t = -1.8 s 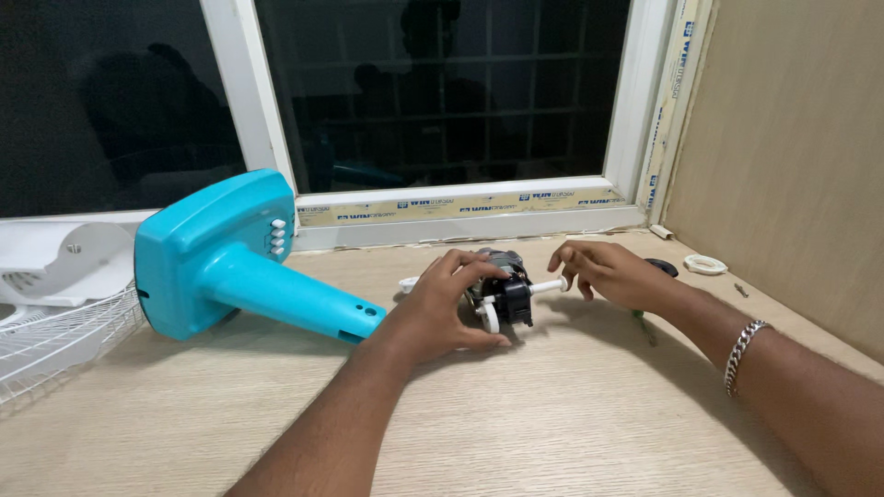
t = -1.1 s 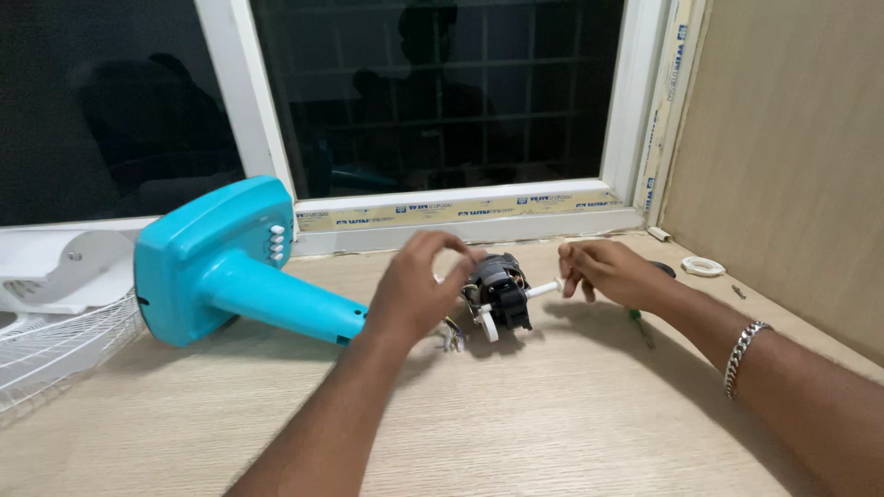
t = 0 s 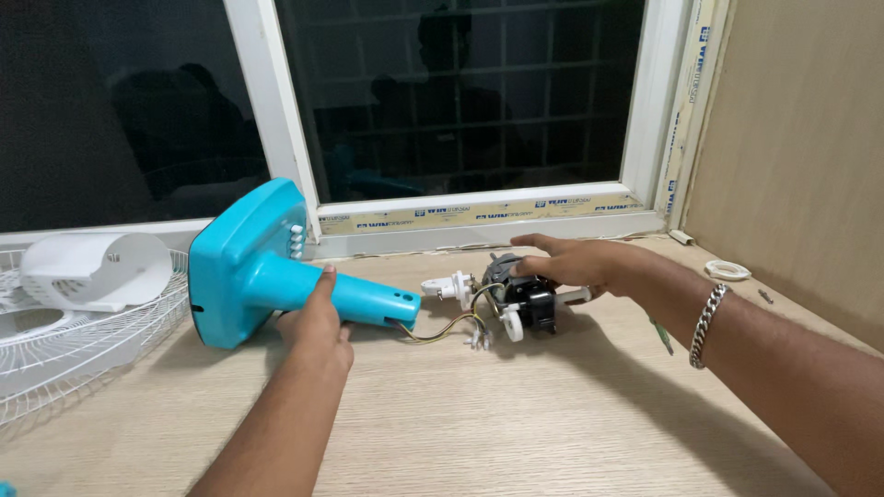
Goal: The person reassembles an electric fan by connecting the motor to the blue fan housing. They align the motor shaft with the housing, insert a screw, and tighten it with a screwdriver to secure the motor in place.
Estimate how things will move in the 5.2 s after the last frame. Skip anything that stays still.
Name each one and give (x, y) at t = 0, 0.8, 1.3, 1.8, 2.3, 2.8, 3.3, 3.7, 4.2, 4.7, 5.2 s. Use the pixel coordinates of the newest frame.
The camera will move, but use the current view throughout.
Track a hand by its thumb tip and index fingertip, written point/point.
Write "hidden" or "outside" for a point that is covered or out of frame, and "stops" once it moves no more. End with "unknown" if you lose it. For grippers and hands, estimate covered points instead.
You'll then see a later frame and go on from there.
blue fan base with stand: (276, 280) (282, 269) (274, 278) (271, 285) (265, 291) (292, 302) (299, 297) (304, 293) (310, 293) (279, 288) (271, 283)
fan motor with white bracket: (521, 291) (522, 288) (495, 286) (518, 273) (534, 273) (519, 298) (539, 279) (539, 283) (545, 281) (545, 275) (542, 270)
left hand: (334, 269)/(305, 286) (426, 345)/(413, 281) (422, 339)/(383, 280) (434, 331)/(390, 273) (438, 304)/(378, 266) (464, 351)/(406, 301) (460, 352)/(410, 300) (478, 317)/(447, 360) (395, 271)/(400, 323) (380, 264)/(376, 273) (372, 260)/(370, 262)
right hand: (509, 271)/(514, 246) (506, 295)/(492, 262) (492, 320)/(487, 299) (468, 307)/(477, 312) (470, 287)/(468, 293) (479, 287)/(478, 275) (508, 283)/(517, 246) (514, 289)/(521, 248) (525, 282)/(535, 244) (527, 281)/(544, 235) (523, 290)/(540, 235)

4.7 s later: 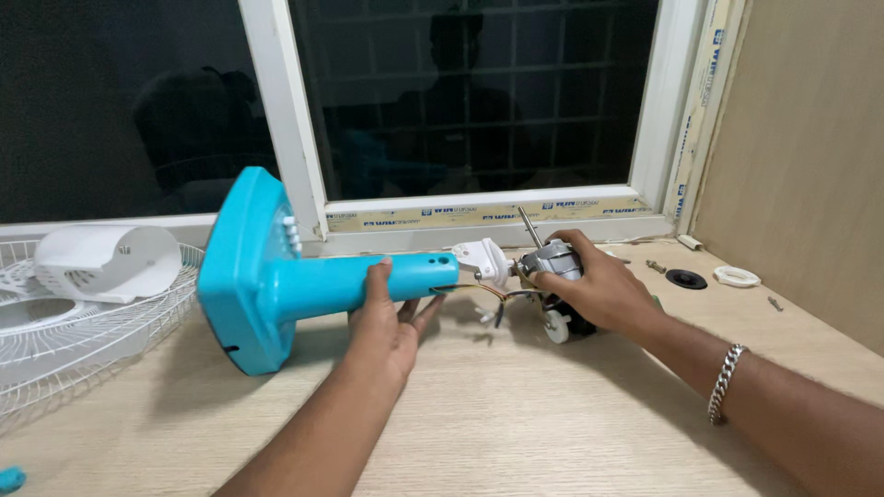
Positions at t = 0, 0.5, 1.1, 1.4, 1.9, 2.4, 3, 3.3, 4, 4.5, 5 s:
blue fan base with stand: (293, 286) (286, 280) (282, 283) (292, 281) (292, 279) (300, 278) (296, 279) (313, 275) stops
left hand: (392, 264)/(388, 273) (385, 260)/(382, 262) (389, 261)/(383, 264) (397, 264)/(392, 262) (400, 269)/(396, 262) (392, 257)/(395, 264) (384, 264)/(380, 276) (398, 280)/(400, 294) (482, 289)/(476, 221) (491, 283)/(489, 235) (488, 282)/(491, 237)

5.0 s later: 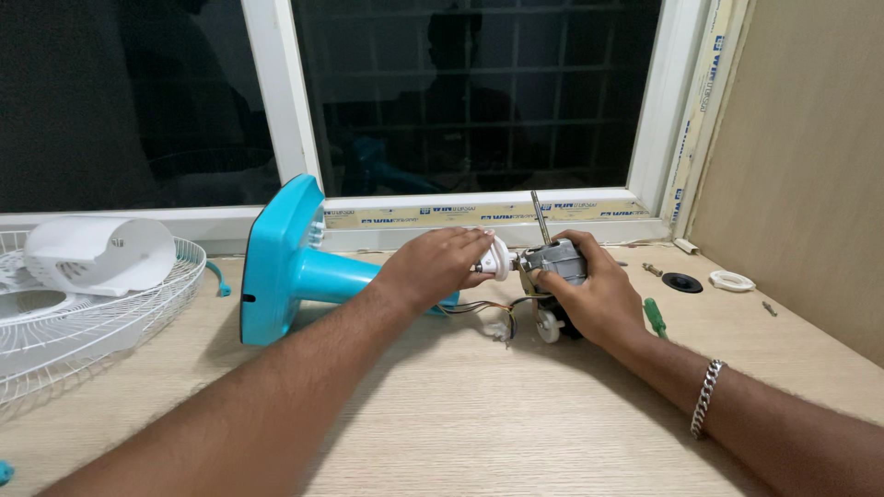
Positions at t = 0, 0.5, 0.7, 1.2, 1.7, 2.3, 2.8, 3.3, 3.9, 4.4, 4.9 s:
fan motor with white bracket: (557, 273) (553, 273) (555, 273) (554, 274) (553, 275) (553, 274) (556, 275) (551, 274) (552, 283) (553, 293) (540, 292)
left hand: (486, 281)/(490, 236) (479, 237)/(465, 218) (480, 277)/(461, 224) (468, 269)/(466, 218) (461, 275)/(472, 220) (479, 286)/(480, 244) (488, 284)/(478, 234) (486, 260)/(471, 239) (490, 271)/(479, 244) (484, 273)/(494, 264) (490, 325)/(479, 293)
right hand: (538, 278)/(559, 242) (537, 276)/(559, 241) (536, 275)/(558, 239) (537, 278)/(561, 239) (536, 281)/(560, 241) (536, 280)/(561, 242) (538, 280)/(562, 243) (533, 272)/(550, 242) (534, 263)/(555, 247) (528, 263)/(534, 245) (508, 297)/(517, 289)

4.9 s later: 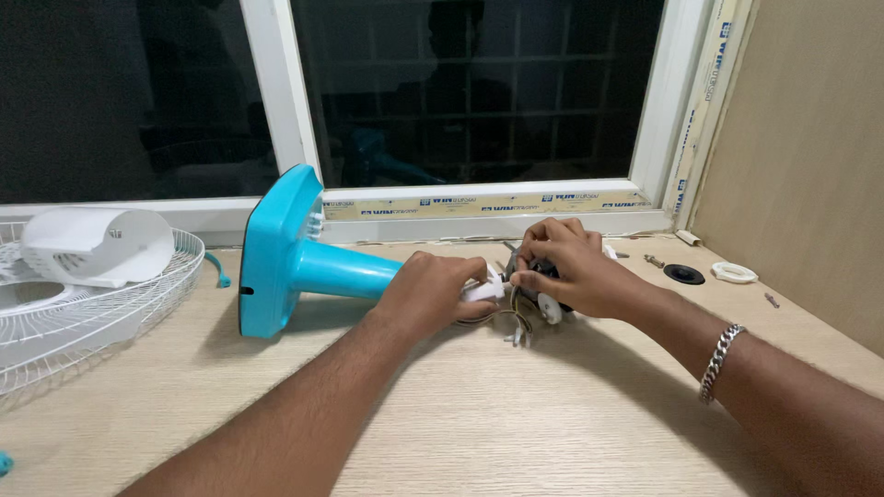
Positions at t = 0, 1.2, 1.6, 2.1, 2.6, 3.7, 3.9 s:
fan motor with white bracket: (543, 282) (532, 284) (527, 285) (543, 266) (543, 266) (555, 280) (561, 278)
left hand: (492, 315)/(481, 283) (481, 310)/(473, 300) (450, 263)/(438, 251) (397, 259)/(362, 303) (375, 238)/(374, 250) (394, 264)/(400, 284) (395, 266)/(403, 288)
right hand: (510, 287)/(520, 279) (507, 312)/(510, 279) (499, 305)/(490, 287) (488, 284)/(487, 274) (488, 275)/(494, 273) (535, 239)/(560, 230) (534, 259)/(558, 222)

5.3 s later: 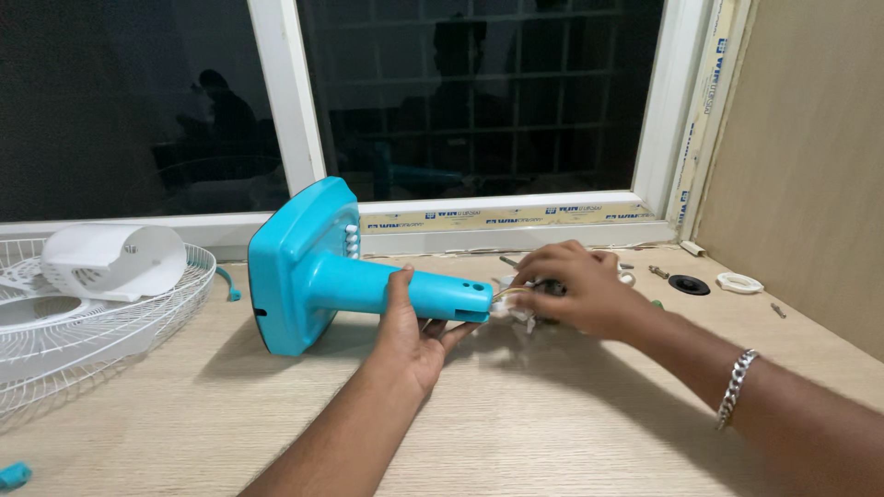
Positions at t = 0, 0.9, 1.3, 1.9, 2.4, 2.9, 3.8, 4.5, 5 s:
blue fan base with stand: (331, 280) (330, 280) (333, 281) (327, 278) (325, 279) (330, 281) (350, 278) (351, 281) (334, 272)
left hand: (406, 268)/(425, 288) (428, 266)/(419, 280) (425, 267)/(423, 287) (413, 259)/(398, 275) (415, 262)/(401, 273) (416, 269)/(411, 285) (446, 269)/(449, 285) (443, 271)/(458, 291) (415, 258)/(444, 274)
right hand: (517, 310)/(514, 282) (503, 333)/(505, 321) (502, 319)/(509, 294) (507, 319)/(503, 284) (546, 327)/(513, 297) (528, 294)/(515, 281) (518, 275)/(521, 270) (546, 256)/(566, 264) (556, 282)/(560, 254)

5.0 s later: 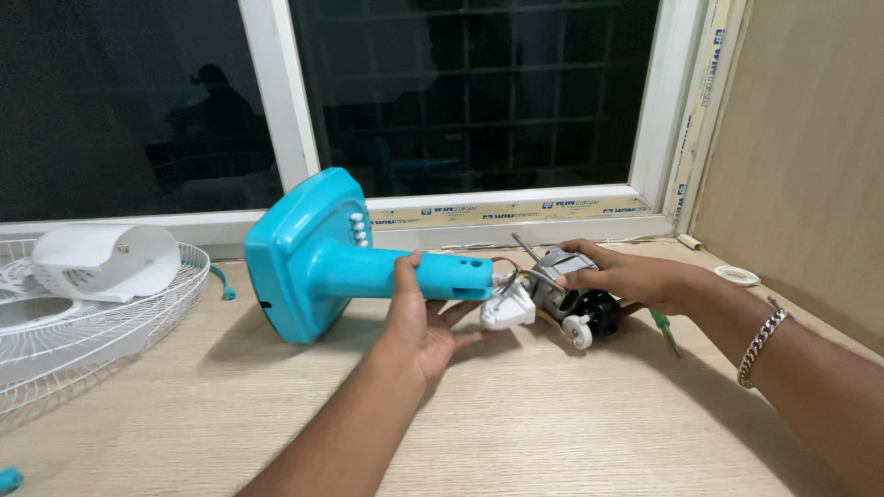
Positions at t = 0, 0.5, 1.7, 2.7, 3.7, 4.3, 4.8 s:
blue fan base with stand: (333, 269) (333, 271) (322, 274) (312, 269) (311, 265) (320, 255) (322, 250)
fan motor with white bracket: (570, 290) (566, 295) (551, 300) (568, 286) (549, 261) (554, 273) (551, 280)
left hand: (414, 254)/(443, 270) (412, 258)/(442, 277) (418, 260)/(414, 274) (404, 254)/(410, 266) (421, 250)/(427, 261) (444, 273)/(431, 255) (435, 285)/(429, 259)
right hand: (556, 277)/(559, 249) (507, 292)/(514, 276) (505, 297)/(503, 288) (556, 292)/(562, 248) (531, 289)/(554, 221) (538, 296)/(563, 235) (537, 284)/(563, 237)

